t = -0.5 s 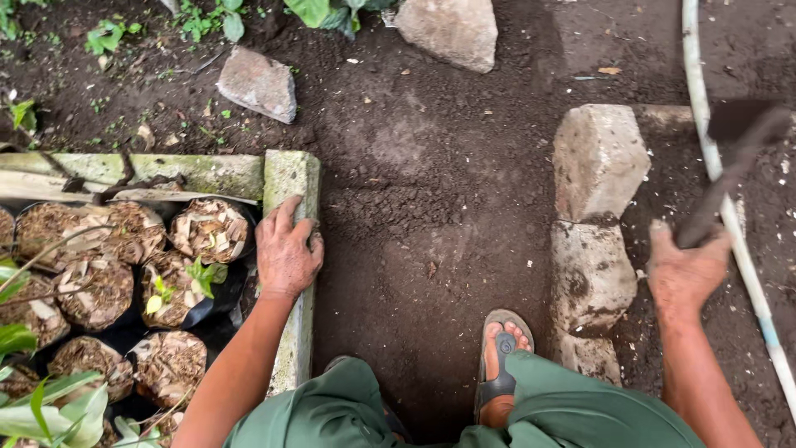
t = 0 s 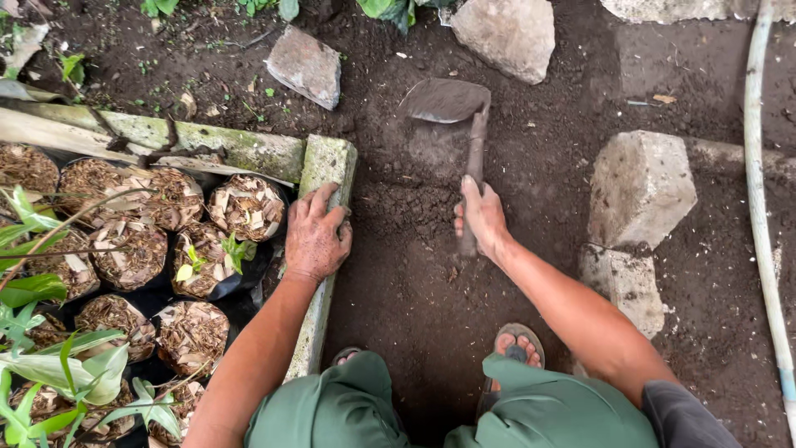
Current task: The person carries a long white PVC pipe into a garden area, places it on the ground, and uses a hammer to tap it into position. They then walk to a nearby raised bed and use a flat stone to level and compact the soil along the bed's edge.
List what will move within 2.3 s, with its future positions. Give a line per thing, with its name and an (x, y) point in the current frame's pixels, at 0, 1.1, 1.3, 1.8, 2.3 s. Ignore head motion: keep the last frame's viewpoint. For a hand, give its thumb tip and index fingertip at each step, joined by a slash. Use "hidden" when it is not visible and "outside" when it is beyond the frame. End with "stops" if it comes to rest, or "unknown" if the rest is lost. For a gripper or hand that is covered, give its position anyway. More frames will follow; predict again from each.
short-handled hand hoe: (476, 143) (473, 231) (518, 184) (510, 187) (522, 251)
left hand: (346, 227)/(344, 213) (457, 206)/(453, 203) (429, 186)/(410, 161) (439, 237)/(422, 197) (416, 183)/(394, 169)
right hand: (465, 177)/(463, 187) (478, 284)/(487, 287) (503, 239)/(512, 243) (496, 231)/(502, 240) (517, 294)/(524, 294)

